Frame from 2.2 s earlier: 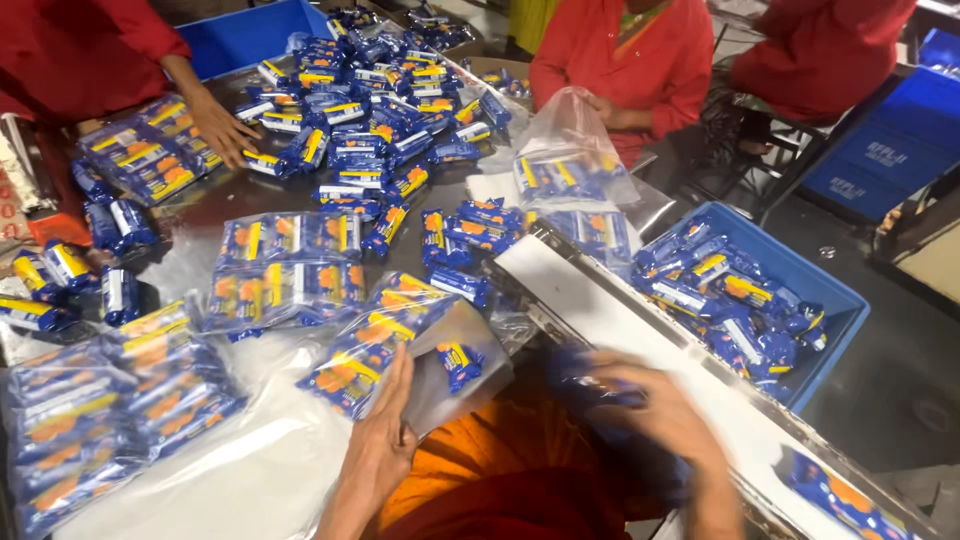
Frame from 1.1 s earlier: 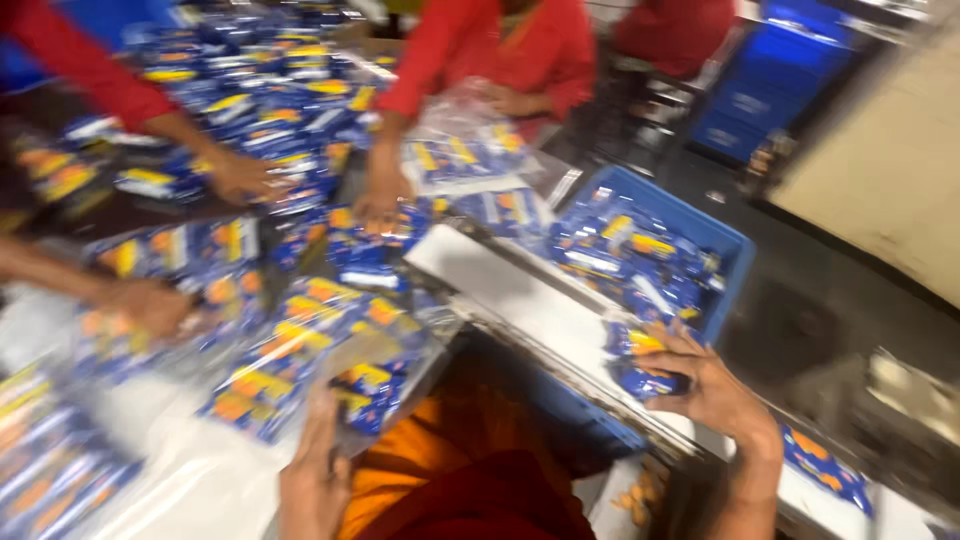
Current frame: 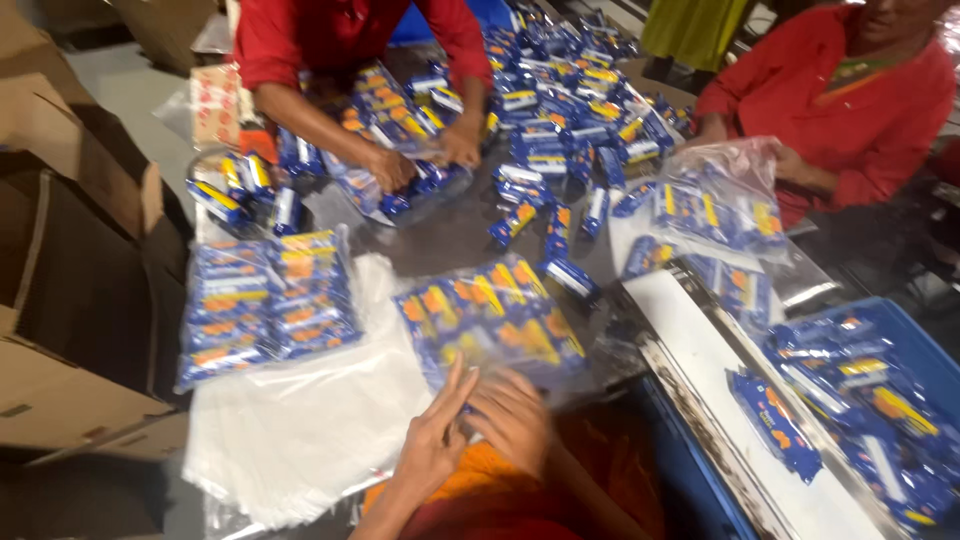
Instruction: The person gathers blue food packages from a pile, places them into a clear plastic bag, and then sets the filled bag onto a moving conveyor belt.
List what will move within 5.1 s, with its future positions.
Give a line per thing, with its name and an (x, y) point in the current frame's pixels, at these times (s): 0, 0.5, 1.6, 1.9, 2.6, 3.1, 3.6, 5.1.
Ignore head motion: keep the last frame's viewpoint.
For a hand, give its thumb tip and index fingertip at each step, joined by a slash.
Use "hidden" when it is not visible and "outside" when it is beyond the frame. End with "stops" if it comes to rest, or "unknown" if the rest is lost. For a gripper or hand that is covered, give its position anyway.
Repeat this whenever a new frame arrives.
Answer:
clear plastic bag: (487, 330) (485, 317) (404, 174) stops
clear plastic bag: hidden hidden (353, 396) (404, 385) (510, 334) (485, 354) (516, 348) (526, 367)
clear bag full of blue packets: (270, 305) (270, 305) (259, 278) (267, 288) (293, 313) stops
blue biscuit packets: hidden hidden hidden hidden outside outside (712, 364) (569, 423)
left hand: (453, 439)/(478, 373) (415, 333)/(412, 309) (320, 350)/(328, 305) (310, 351)/(322, 310) (544, 400)/(541, 381) (469, 362)/(473, 361) (526, 421)/(538, 399) (540, 435)/(547, 394)
right hand: (482, 411)/(480, 374) (527, 316)/(523, 301) (373, 372)/(391, 354) (461, 344)/(457, 341) (550, 403)/(545, 406) (532, 388)/(536, 411) (717, 398)/(742, 362) (620, 445)/(596, 424)

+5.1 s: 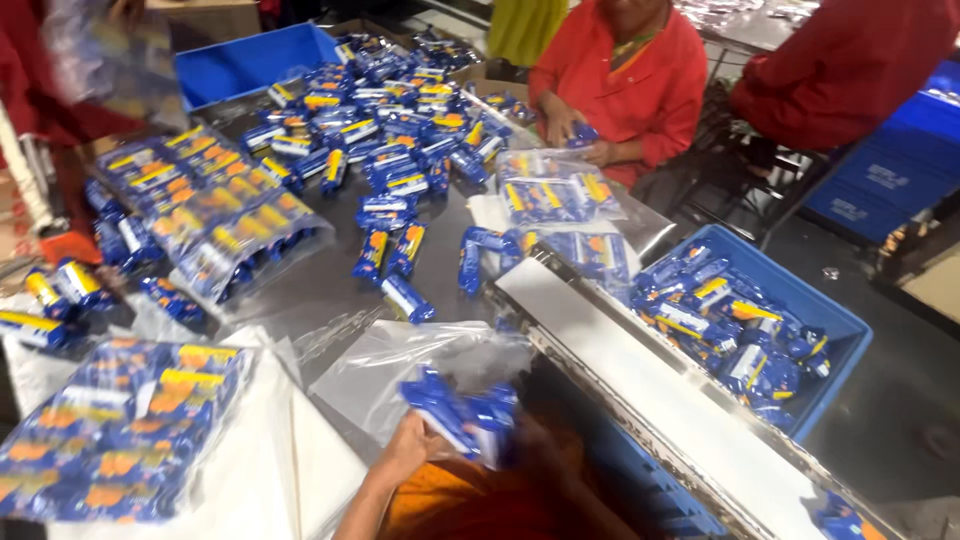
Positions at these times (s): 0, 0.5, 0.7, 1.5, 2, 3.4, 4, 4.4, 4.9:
clear plastic bag: (420, 378) (411, 370) (406, 358) (414, 356) (415, 359) (379, 359) (422, 365) (429, 357) (433, 361)
blue biscuit packets: (462, 415) (454, 378) (450, 361) (439, 309) (433, 307) hidden hidden hidden hidden
blue biscuit packets: hidden hidden hidden (678, 392) (510, 265) (422, 385) (409, 332) stops
blue biscuit packets: hidden hidden hidden hidden hidden hidden (583, 301) (613, 257) (550, 483)
left hand: (452, 435)/(449, 394) (410, 437)/(423, 383) (406, 441)/(433, 389) (400, 437)/(434, 404) (405, 404)/(415, 356) (404, 421)/(423, 355) (422, 443)/(414, 376) (427, 429)/(435, 383) (425, 424)/(433, 359)
right hand: (515, 415)/(494, 405) (413, 405)/(416, 367) (409, 410)/(404, 372) (413, 353)/(418, 331) (509, 278)/(522, 253) (445, 415)/(439, 378) (508, 389)/(500, 353) (593, 271)/(606, 248) (536, 486)/(530, 455)

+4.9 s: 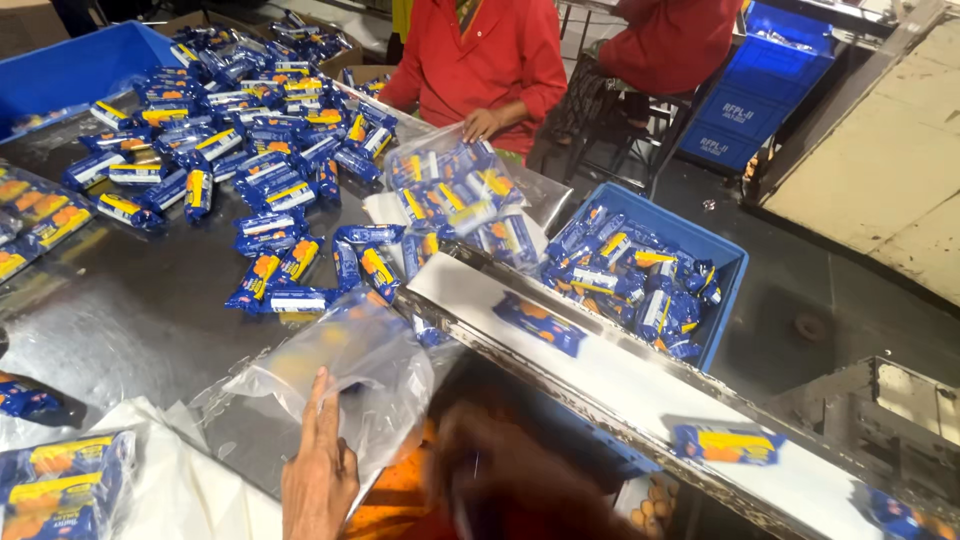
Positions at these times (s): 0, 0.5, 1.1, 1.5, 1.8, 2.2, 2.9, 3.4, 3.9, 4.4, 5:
clear plastic bag: (333, 382) (325, 406) (310, 389) (314, 393) (298, 393) (292, 403) (310, 398) (292, 381) (296, 380) (312, 382) (293, 409)
blue biscuit packets: (726, 442) (604, 398) (558, 367) (286, 418) (271, 456) (244, 420) (242, 416) hidden hidden hidden hidden
blue biscuit packets: hidden hidden hidden hidden hidden hidden hidden hidden (567, 347) (522, 276) (361, 415)
left hand: (339, 451)/(332, 381) (333, 449)/(334, 373) (306, 436)/(301, 361) (344, 486)/(343, 407) (322, 508)/(314, 430) (298, 512)/(296, 437) (286, 509)/(273, 434) (285, 505)/(275, 429) (299, 484)/(283, 397) (318, 474)/(302, 388) (309, 504)/(302, 407)
right hand: (454, 486)/(445, 455) (606, 412)/(604, 401) (555, 408)/(560, 365) (302, 439)/(290, 396) (289, 445)/(273, 404) (268, 411)/(253, 368) (285, 428)/(274, 383) (256, 401)/(246, 356) (424, 372)/(409, 356) (538, 308)/(548, 276) (372, 434)/(379, 413)

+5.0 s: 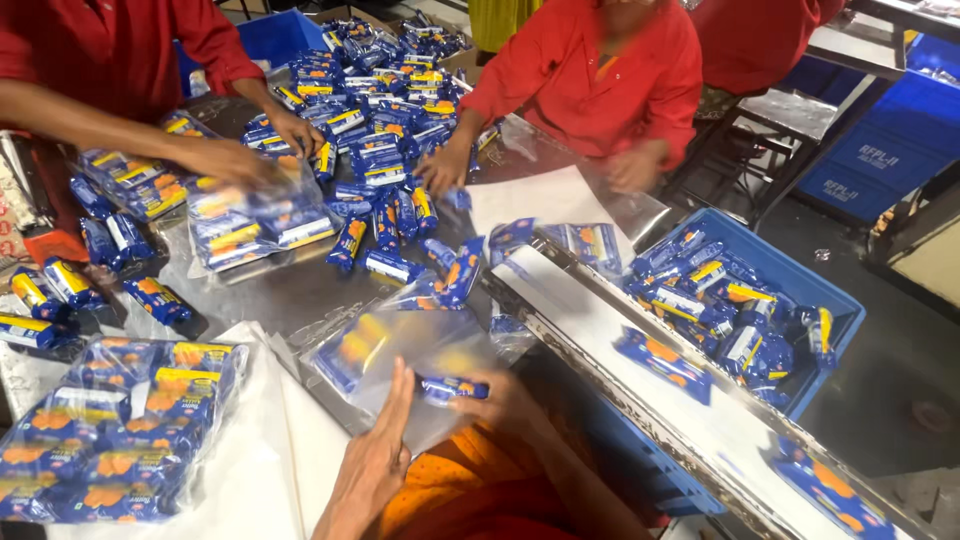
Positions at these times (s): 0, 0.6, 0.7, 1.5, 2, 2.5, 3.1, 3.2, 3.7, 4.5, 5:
clear plastic bag: (398, 368) (400, 352) (401, 356) (391, 349) (405, 335) (405, 339) (372, 347) (359, 346) (299, 282) (215, 239) (215, 239)
clear plastic bag: hidden hidden hidden hidden hidden hidden hidden hidden (207, 485) (315, 408) (375, 346)
blue biscuit packets: (453, 388) (480, 358) (480, 358) hidden hidden hidden hidden hidden hidden hidden hidden
blue biscuit packets: (663, 363) (663, 363) (524, 262) (432, 372) (455, 373) (455, 373) hidden hidden hidden hidden hidden
blue biscuit packets: hidden hidden hidden (702, 419) (702, 419) (582, 324) (337, 402) (319, 401) hidden hidden hidden
blue biscuit packets: hidden hidden hidden hidden hidden hidden hidden hidden hidden (662, 373) (571, 302)
left hand: (395, 456)/(406, 368) (407, 443)/(429, 410) (403, 445)/(420, 405) (409, 451)/(421, 383) (413, 428)/(424, 403) (400, 416)/(414, 352) (378, 460)/(388, 397) (383, 468)/(398, 408) (261, 496)/(233, 474) (362, 427)/(345, 409) (427, 410)/(410, 397)
right hand: (457, 409)/(465, 393) (508, 316)/(509, 294) (521, 282)/(531, 263) (424, 417)/(426, 390) (491, 334)/(486, 309) (593, 356)/(587, 319) (400, 439)/(385, 404) (392, 440)/(376, 402) (354, 344)/(325, 307) (384, 357)/(396, 357) (549, 320)/(562, 290)

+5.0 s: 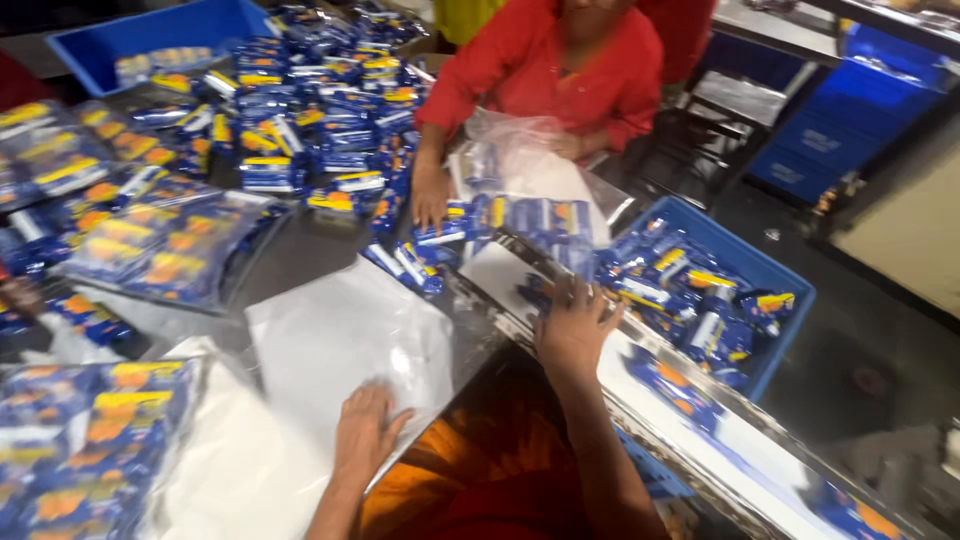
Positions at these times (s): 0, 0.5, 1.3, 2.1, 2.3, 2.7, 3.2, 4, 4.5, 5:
clear plastic bag: (353, 353) (350, 362) (334, 361) (335, 368) (334, 374) (338, 377) (341, 357) (342, 367) (363, 359) (338, 370)
blue biscuit packets: (552, 295) (578, 332) (383, 397) (399, 385) (426, 382) (470, 361) (352, 381) (366, 316) (378, 310) hidden
blue biscuit packets: hidden hidden hidden hidden hidden hidden hidden (786, 464) (628, 352) (400, 419)
left hand: (410, 414)/(391, 402) (398, 427)/(393, 427) (375, 400)/(374, 387) (327, 394)/(331, 395) (354, 413)/(342, 381) (331, 418)/(338, 400) (370, 433)/(386, 372) (338, 463)/(344, 410) (364, 455)/(366, 426) (357, 458)/(368, 373)
right hand: (531, 314)/(542, 283) (575, 367)/(573, 326) (405, 411)/(386, 396) (407, 405)/(399, 384) (433, 390)/(425, 374) (475, 381)/(477, 367) (376, 423)/(374, 386) (381, 374)/(377, 359) (617, 375)/(625, 337) (402, 449)/(381, 414)

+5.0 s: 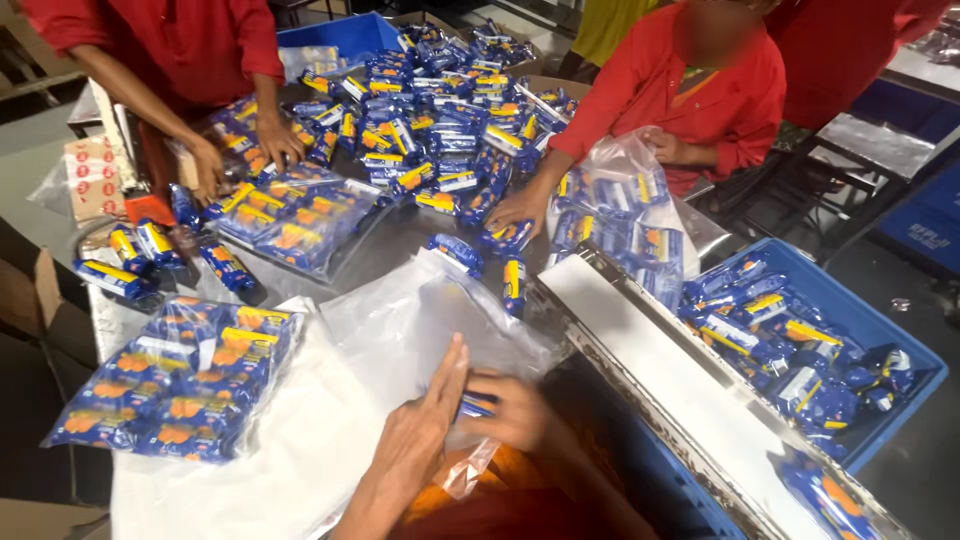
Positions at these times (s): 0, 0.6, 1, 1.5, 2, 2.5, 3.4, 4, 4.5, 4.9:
clear plastic bag: (435, 337) (439, 324) (448, 336) (423, 336) (432, 326) (433, 337) (443, 335) (448, 335) (462, 341) (466, 335)
blue biscuit packets: (468, 402) (428, 325) (428, 325) (428, 325) hidden hidden hidden hidden hidden hidden
blue biscuit packets: hidden outside (746, 440) (445, 397) (378, 333) (417, 344) stops
blue biscuit packets: hidden hidden hidden (780, 461) (780, 461) (631, 301) (500, 358) (492, 390) hidden hidden
blue biscuit packets: hidden hidden hidden hidden hidden hidden outside (703, 398) (491, 423) (501, 354)
left hand: (427, 427)/(453, 350) (430, 425)/(437, 363) (425, 417)/(457, 351) (437, 452)/(480, 379) (429, 466)/(456, 412) (429, 436)/(451, 366) (431, 474)/(447, 390) (436, 443)/(461, 376) (448, 462)/(467, 383) (456, 480)/(479, 416)
right hand: (468, 428)/(453, 393) (547, 366)/(548, 354) (730, 471)/(731, 420) (473, 428)/(457, 399) (386, 377)/(382, 327) (622, 324)/(634, 297) (473, 385)/(486, 343) (691, 428)/(700, 378) (487, 459)/(483, 415) (473, 390)/(482, 346)

